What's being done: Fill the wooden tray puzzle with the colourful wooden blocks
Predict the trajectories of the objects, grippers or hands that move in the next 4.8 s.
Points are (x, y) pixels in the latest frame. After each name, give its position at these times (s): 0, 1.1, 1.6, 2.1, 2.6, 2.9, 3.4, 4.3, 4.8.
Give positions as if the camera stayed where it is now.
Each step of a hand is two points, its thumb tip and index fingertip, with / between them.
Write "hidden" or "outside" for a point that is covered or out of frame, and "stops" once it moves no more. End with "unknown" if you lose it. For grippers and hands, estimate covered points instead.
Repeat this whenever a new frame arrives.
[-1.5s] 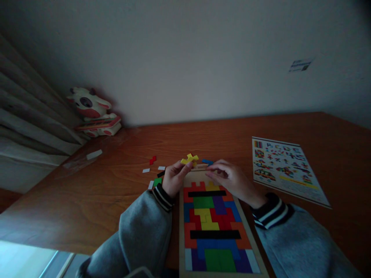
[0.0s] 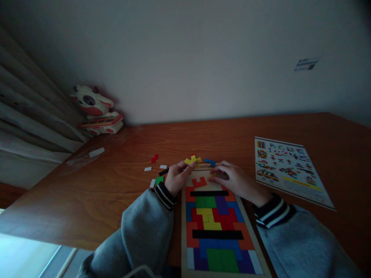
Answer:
orange U-shaped block: (199, 183) (201, 184) (205, 182) (205, 183) (202, 183) (202, 183) (201, 182) (190, 182) (190, 186)
yellow T-shaped block: (215, 175) hidden (202, 171) (202, 176) (200, 174) (200, 175) (200, 175) (189, 174) (189, 177)
left hand: (196, 164)/(194, 172) (195, 163)/(194, 169) (196, 164)/(195, 169) (195, 164)/(195, 168) (195, 164)/(196, 167) (195, 164)/(195, 168) (195, 164)/(195, 168) (190, 160)/(191, 165) (190, 160)/(191, 166)
right hand: (210, 179)/(211, 175) (215, 179)/(203, 182) (205, 170)/(201, 168) (204, 171)/(198, 170) (206, 186)/(201, 180) (205, 185)/(202, 182) (204, 185)/(204, 183) (193, 183)/(193, 184) (197, 187)/(192, 186)

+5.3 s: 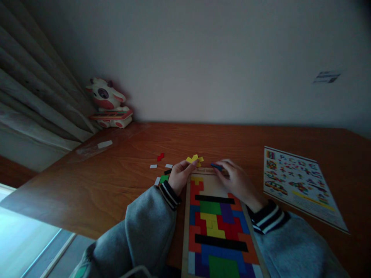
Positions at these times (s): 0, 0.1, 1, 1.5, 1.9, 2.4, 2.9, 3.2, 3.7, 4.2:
yellow branched block: (193, 159) (193, 159) (206, 170) (206, 168) (206, 174) (217, 163) stops
yellow cross-like block: (200, 160) (200, 160) (203, 174) (202, 174) (204, 176) (215, 168) stops
short black bar block: (168, 171) (168, 171) (168, 171) (168, 171) (168, 171) (172, 171) (176, 170) (181, 169) (190, 172) (201, 175)
left hand: (198, 162)/(197, 168) (198, 162)/(197, 168) (206, 177)/(210, 174) (204, 179)/(208, 175) (204, 182)/(206, 171) (185, 169)/(185, 168) (177, 171)/(181, 166) (182, 169)/(185, 167) (202, 179)/(205, 177) (199, 183)/(201, 176)
right hand: (216, 169)/(213, 165) (215, 172)/(210, 168) (207, 176)/(204, 170) (208, 179)/(205, 169) (205, 179)/(203, 173) (215, 167)/(214, 168) stops

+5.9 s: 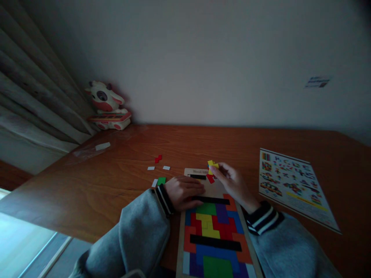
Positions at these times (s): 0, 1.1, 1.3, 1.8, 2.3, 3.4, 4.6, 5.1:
small red block: (210, 178) (210, 178) (210, 178) (210, 178) (210, 178) (195, 169) (202, 175) (200, 193)
left hand: (201, 205)/(207, 193) (195, 188)/(196, 184) (190, 185)/(191, 181) (193, 193)/(196, 187) (196, 176)/(198, 168) (200, 174)/(197, 167) (195, 167)/(197, 167) (198, 182)/(199, 174)
right hand: (212, 169)/(211, 172) (211, 170)/(209, 173) (209, 171)/(208, 174) (210, 171)/(211, 173) (211, 171)/(209, 173) (212, 174)/(210, 171) (209, 179)/(207, 176) (203, 190)/(202, 189)

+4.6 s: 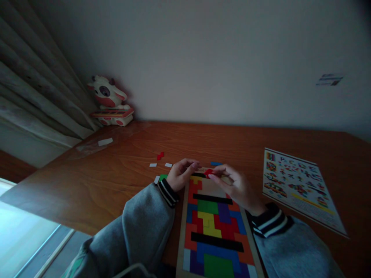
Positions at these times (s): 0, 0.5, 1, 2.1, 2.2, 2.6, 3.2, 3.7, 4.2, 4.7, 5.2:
yellow branched block: hidden hidden hidden (215, 172) (215, 172) (216, 172) (226, 170) (214, 173) (217, 169) (216, 168) (218, 164)
yellow cross-like block: hidden hidden hidden (213, 173) (213, 174) (213, 174) (224, 173) (212, 175) (208, 170) stops
small red block: (209, 172) (204, 190) stops
red zigzag block: (161, 156) (161, 156) (161, 156) (161, 156) (161, 156) hidden hidden hidden hidden (180, 162) (179, 162)
green square block: (163, 177) (163, 177) (163, 177) (163, 177) (163, 177) (163, 177) (164, 177) hidden hidden hidden (183, 174)
purple block: hidden hidden hidden hidden (183, 182) (183, 182) (179, 173) (179, 171) (178, 169) stops
left hand: (197, 164)/(200, 165) (201, 180)/(202, 171) (198, 180)/(203, 174) (178, 170)/(182, 165) (169, 173)/(172, 164) (170, 184)/(168, 157) (179, 177)/(174, 156) (177, 169)/(184, 165) (179, 164)/(185, 162) (184, 162)/(188, 161) (190, 169)/(195, 167)
right hand: (212, 177)/(210, 174) (206, 188)/(205, 186) (207, 182)/(209, 177) (220, 175)/(215, 171) (220, 175)/(215, 172) (221, 176)/(216, 174) (233, 176)/(228, 174) (221, 177)/(216, 175) (214, 169)/(211, 166) (217, 164)/(216, 167) (221, 161)/(218, 166)

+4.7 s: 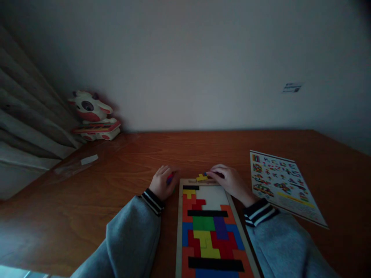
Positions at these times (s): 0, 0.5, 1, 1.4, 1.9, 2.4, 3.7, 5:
yellow branched block: (207, 177) (208, 174) (206, 183) (210, 205) (212, 207) (208, 206) stops
yellow cross-like block: (201, 178) (201, 178) (201, 178) (201, 178) (201, 178) (201, 178) (214, 199) (217, 206)
left hand: (176, 175)/(179, 172) (182, 181)/(187, 179) (192, 209)/(204, 206) (191, 208)/(203, 207) (192, 208)/(203, 207) (194, 208)/(203, 207) (197, 217)/(209, 215) (170, 195)/(173, 173)
right hand: (209, 173)/(208, 176) (212, 170)/(209, 174) (210, 184)/(204, 178) (210, 201)/(205, 200) (204, 208)/(207, 195) (213, 176)/(211, 175) (213, 195)/(213, 196) (219, 175)/(217, 172)

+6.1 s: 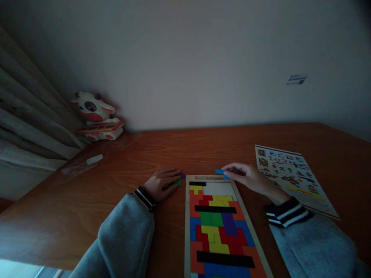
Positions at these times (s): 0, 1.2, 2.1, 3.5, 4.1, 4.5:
blue L-shaped block: (221, 172) (230, 194) stops
red zigzag block: hidden hidden hidden (178, 173) (211, 181) (210, 182)
left hand: (176, 186)/(182, 176) (175, 183)/(180, 174) (176, 187)/(177, 172) (178, 177)/(182, 170) (206, 193)/(211, 185) (207, 192)/(209, 188)
right hand: (225, 174)/(222, 172) (231, 193)/(230, 192) (226, 178)/(225, 177) (226, 173)/(223, 173) (218, 180)/(214, 176) (216, 183)/(214, 178)

